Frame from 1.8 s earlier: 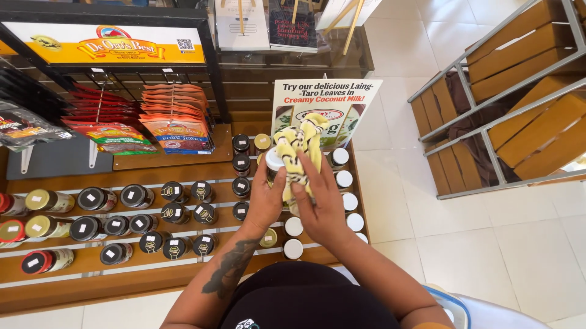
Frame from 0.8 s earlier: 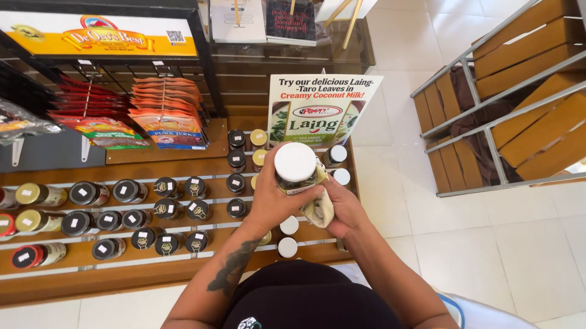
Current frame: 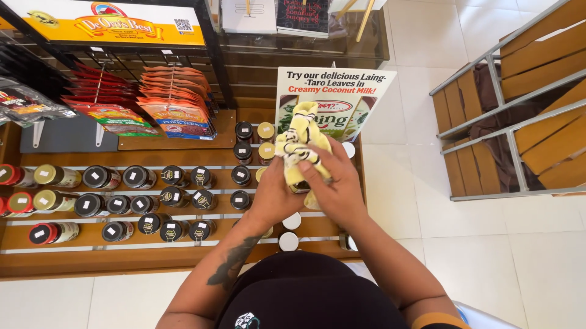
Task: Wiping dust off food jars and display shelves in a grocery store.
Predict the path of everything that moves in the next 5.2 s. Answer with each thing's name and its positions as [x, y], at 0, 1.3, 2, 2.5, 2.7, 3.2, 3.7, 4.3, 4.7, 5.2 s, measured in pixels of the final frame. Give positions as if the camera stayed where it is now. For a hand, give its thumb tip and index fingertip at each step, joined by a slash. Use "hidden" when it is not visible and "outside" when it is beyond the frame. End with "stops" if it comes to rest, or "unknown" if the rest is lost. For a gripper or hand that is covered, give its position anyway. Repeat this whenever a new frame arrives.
yellow patterned cloth: [301, 146] [309, 182] [293, 134] [317, 202] [323, 208] [325, 191] [314, 200] [314, 201] stops
white-lidded glass jar: [297, 172] [281, 150] [299, 169] [305, 159] [319, 165] [328, 158] [321, 151] [322, 150] [320, 147] [312, 142]
left hand: [311, 187]/[306, 153] [306, 164]/[269, 126] [317, 184]/[298, 145] [321, 175]/[300, 137] [327, 180]/[316, 144] [331, 166]/[328, 142] [325, 158]/[323, 137] [325, 156]/[323, 136] [320, 156]/[316, 130] [302, 180]/[291, 153]
right hand: [302, 168]/[303, 147] [315, 162]/[301, 152] [297, 143]/[294, 132] [322, 175]/[315, 164] [330, 183]/[328, 169] [337, 177]/[336, 169] [320, 190]/[318, 185] [318, 192]/[318, 188] stops

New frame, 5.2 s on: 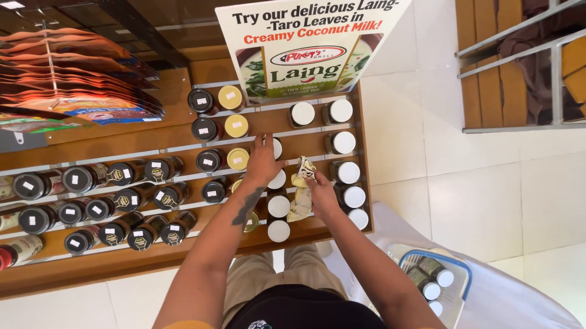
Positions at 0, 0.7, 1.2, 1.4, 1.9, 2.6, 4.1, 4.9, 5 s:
yellow patterned cloth: [301, 189] [276, 143] [282, 202] [276, 214] [211, 180] [258, 230] [277, 188] [304, 174] [306, 174]
white-lidded glass jar: [273, 149] [263, 162] [247, 195] [236, 185] [216, 186] [209, 190] [231, 166] [273, 118] [275, 115]
left hand: [286, 164]/[269, 132] [277, 172]/[265, 143] [276, 215]/[246, 160] [267, 208]/[237, 155] [256, 192]/[241, 163] [244, 207]/[213, 156] [251, 176]/[225, 132] [276, 134]/[270, 104] [277, 130]/[271, 101]
right hand: [308, 179]/[305, 171] [279, 162]/[276, 139] [290, 158]/[271, 153] [281, 167]/[260, 167] [229, 208]/[216, 177] [259, 170]/[239, 170] [286, 163]/[277, 149] [301, 172]/[305, 162] [301, 178]/[305, 164]

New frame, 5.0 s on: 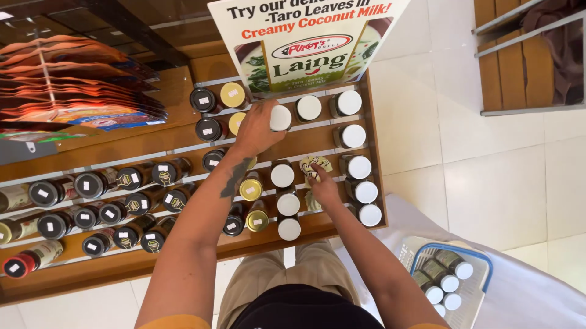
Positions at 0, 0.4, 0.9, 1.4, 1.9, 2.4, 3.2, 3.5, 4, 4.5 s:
yellow patterned cloth: [314, 175] [314, 174] [313, 174] [314, 173] [313, 173] [313, 173] [328, 169] [281, 154] [302, 208] [283, 205]
white-lidded glass jar: [283, 175] [283, 175] [283, 175] [283, 175] [283, 175] [283, 175] [288, 161] [273, 168] [275, 196] [237, 175]
left hand: [282, 133]/[275, 103] [279, 129]/[274, 99] [276, 129]/[269, 100] [305, 121]/[306, 96] [293, 125]/[288, 87] [285, 123]/[280, 88] [292, 175]/[284, 150] [291, 170]/[283, 149] [296, 221]/[263, 159] [262, 197]/[234, 155]
right hand: [310, 178]/[313, 164] [310, 182]/[312, 166] [309, 180]/[310, 165] [309, 180]/[311, 165] [309, 180]/[308, 165] [308, 180]/[309, 165] [339, 165]/[337, 155] [284, 187]/[277, 162] [311, 157]/[285, 155] [291, 194]/[281, 174]

